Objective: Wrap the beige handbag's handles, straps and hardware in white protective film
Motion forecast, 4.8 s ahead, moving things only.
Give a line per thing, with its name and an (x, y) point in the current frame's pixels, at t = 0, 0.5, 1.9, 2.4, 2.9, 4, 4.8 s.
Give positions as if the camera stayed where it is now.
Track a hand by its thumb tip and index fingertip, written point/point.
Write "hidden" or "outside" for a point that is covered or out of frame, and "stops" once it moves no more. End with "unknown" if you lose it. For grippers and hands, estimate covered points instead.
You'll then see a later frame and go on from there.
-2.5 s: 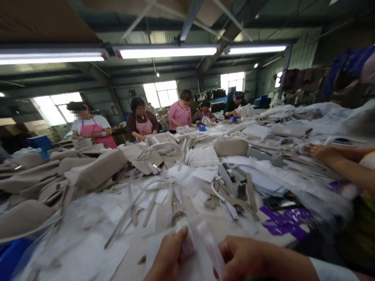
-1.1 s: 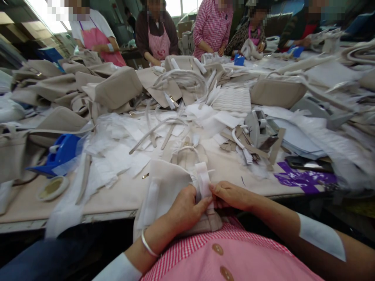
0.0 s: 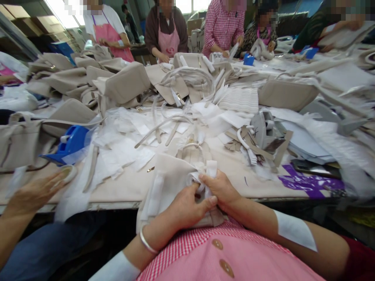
white protective film strip: (209, 174) (208, 176) (203, 177) (203, 177) (202, 177) (202, 177) (199, 180)
flat beige strip: hidden hidden (256, 143) (235, 160) stops
flat beige strip: hidden hidden hidden hidden (225, 166) (223, 155) (235, 219)
left hand: (214, 198)/(205, 192) (212, 191)/(211, 195) (210, 189)/(209, 191) (209, 190)/(208, 192) (209, 189)/(207, 192) (212, 189)/(209, 192) (208, 190)/(210, 195)
right hand: (199, 175)/(200, 171) (209, 171)/(207, 180) (260, 151)/(260, 154) (230, 150)/(224, 146) (221, 148)/(218, 141) (233, 164)/(227, 155) (260, 160)/(260, 163)

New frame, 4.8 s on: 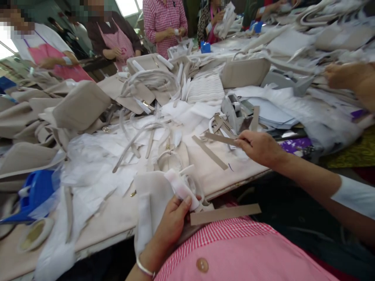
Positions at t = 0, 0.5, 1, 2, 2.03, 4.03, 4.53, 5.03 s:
beige handbag: (166, 203) (167, 200) (169, 199) (165, 208) (165, 210) hidden hidden (154, 216)
flat beige strip: (226, 213) hidden hidden (231, 184) (235, 162) hidden hidden (175, 198)
right hand: (233, 146)/(235, 149) (209, 211)/(207, 213) (214, 208)/(213, 208) (251, 175)/(254, 179) (249, 165)/(252, 169) unknown

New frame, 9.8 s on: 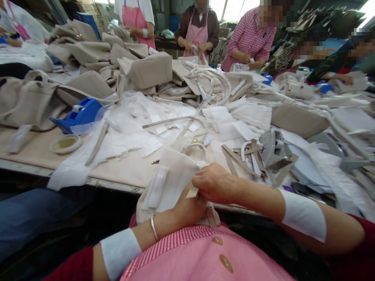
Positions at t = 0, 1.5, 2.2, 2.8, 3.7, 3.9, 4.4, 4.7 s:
beige handbag: (177, 186) hidden (175, 183) (181, 187) (182, 186) (182, 186) (187, 176) (188, 175)

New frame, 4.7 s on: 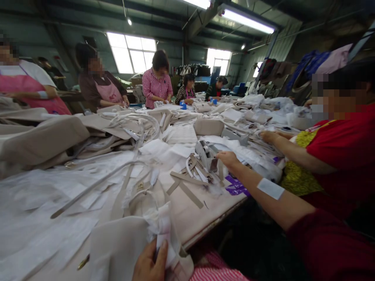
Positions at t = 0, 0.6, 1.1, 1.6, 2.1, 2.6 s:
beige handbag: (138, 246) (133, 266) (130, 271) (130, 271) (132, 267) (131, 272)
white protective film strip: (163, 226) (163, 228) (161, 235) (161, 233) (164, 235) (164, 236)
left hand: (164, 241)/(168, 241) (166, 244)/(170, 250) (164, 248)/(167, 251) (163, 249)/(166, 251) (166, 245)/(171, 252) (168, 242)/(174, 253)
right hand: (215, 154)/(216, 155) (200, 189)/(204, 194) (165, 243)/(173, 251) (161, 243)/(174, 247) (169, 242)/(166, 245) (165, 242)/(164, 245)

